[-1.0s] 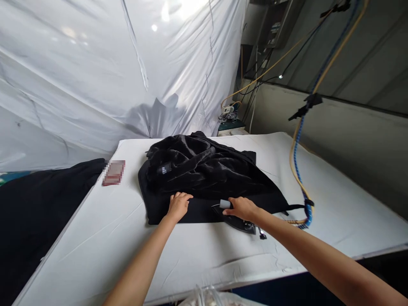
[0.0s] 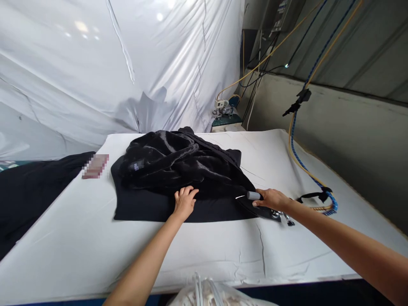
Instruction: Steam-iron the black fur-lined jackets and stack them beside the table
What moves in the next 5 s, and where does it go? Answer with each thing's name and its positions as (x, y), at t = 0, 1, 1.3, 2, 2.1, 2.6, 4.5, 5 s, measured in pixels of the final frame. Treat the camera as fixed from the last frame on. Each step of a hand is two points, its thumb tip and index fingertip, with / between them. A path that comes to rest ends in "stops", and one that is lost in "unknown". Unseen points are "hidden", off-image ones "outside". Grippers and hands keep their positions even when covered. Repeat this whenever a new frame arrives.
black fur-lined jacket: (178, 174) (179, 175) (180, 177) (178, 175) (181, 175) (180, 177) (179, 156) (191, 162)
steam iron with hose: (265, 207) (248, 210) (245, 210) (219, 207) (219, 209) (267, 202) (279, 194) (279, 194)
left hand: (192, 199)/(198, 192) (182, 206)/(188, 197) (172, 200)/(181, 189) (160, 191)/(167, 194) (158, 196)/(166, 199) (168, 194)/(178, 190) (146, 169)/(139, 152) (147, 152)/(148, 154)
right hand: (253, 202)/(255, 194) (237, 203)/(245, 200) (234, 204)/(242, 199) (209, 201)/(218, 196) (210, 203)/(219, 198) (255, 195)/(262, 194) (203, 138)/(204, 140) (223, 162)/(228, 166)

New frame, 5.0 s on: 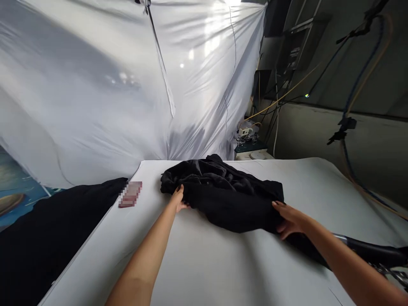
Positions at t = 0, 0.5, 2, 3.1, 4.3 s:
black fur-lined jacket: (228, 197) (226, 182) (215, 206) (219, 207) (218, 209)
steam iron with hose: (363, 255) (363, 255) (363, 255) (273, 275) (226, 270)
left hand: (183, 184)/(181, 185) (189, 178)/(186, 171) (243, 260)/(231, 236) (211, 250)/(215, 236) (154, 231)/(162, 221)
right hand: (267, 200)/(269, 203) (272, 166)/(270, 165) (266, 265)/(261, 244) (253, 267)/(262, 258) (213, 256)/(221, 246)

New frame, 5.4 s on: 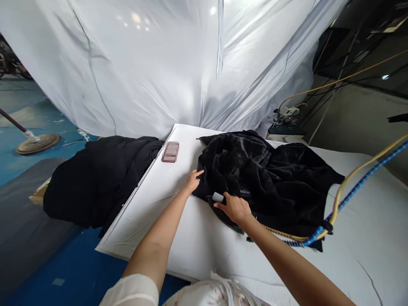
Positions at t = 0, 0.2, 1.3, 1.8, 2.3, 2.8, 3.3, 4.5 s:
steam iron with hose: (228, 213) (224, 209) (205, 195) (232, 215) (244, 225) (316, 264) (307, 257) (357, 263)
left hand: (198, 180)/(203, 171) (194, 179)/(199, 169) (185, 169)/(193, 165) (187, 183)/(189, 179) (194, 186)/(191, 186) (193, 187)/(190, 185) (242, 218)/(242, 215) (245, 222)/(248, 223)
right hand: (216, 204)/(225, 200) (213, 197)/(222, 196) (192, 185)/(202, 184) (217, 200)/(227, 201) (230, 208)/(240, 208) (297, 235)/(308, 245) (288, 231)/(297, 233) (335, 233)/(343, 240)

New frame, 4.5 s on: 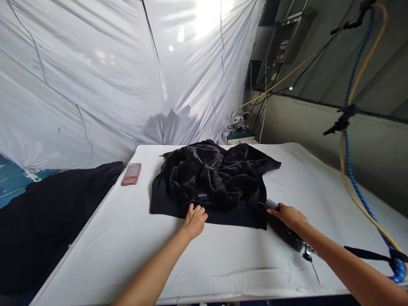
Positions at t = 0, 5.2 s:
black fur-lined jacket: (210, 183) (231, 182)
left hand: (203, 220)/(205, 221) (203, 187)/(199, 173)

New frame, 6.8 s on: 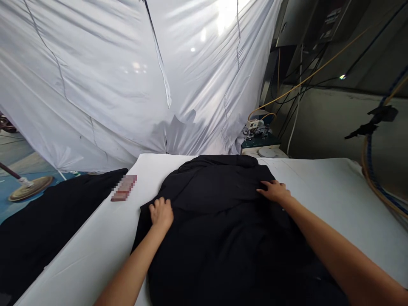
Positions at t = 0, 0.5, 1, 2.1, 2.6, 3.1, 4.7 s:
black fur-lined jacket: (226, 225) (218, 215) (225, 220) (220, 247) (206, 253) (211, 251) (238, 250)
left hand: (168, 209)/(169, 203) (198, 201)/(191, 188) (198, 200)/(197, 192) (164, 238)/(156, 224) (152, 237)/(157, 231) outside/(211, 293) (227, 268)/(228, 254)
right hand: (256, 191)/(261, 189) (251, 169)/(257, 171) (251, 187)/(254, 178) outside/(270, 285) unknown

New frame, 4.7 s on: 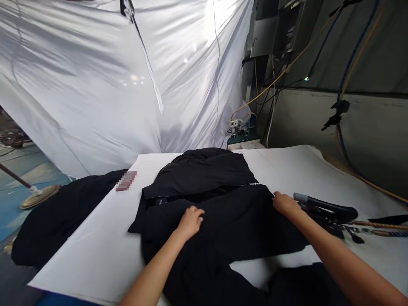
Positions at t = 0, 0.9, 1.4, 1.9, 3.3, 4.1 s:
black fur-lined jacket: (214, 212) (212, 211) (208, 209) (209, 203) (205, 211) (208, 211)
left hand: (202, 221)/(205, 215) (203, 215)/(202, 202) (172, 199)/(169, 196) (151, 191)/(152, 186) (194, 201)/(198, 196) (190, 210)/(182, 198)
right hand: (272, 200)/(273, 197) (267, 185)/(270, 184) (239, 188)/(242, 187) (251, 168)/(255, 170) (240, 186)/(234, 186) (235, 199)/(235, 188)

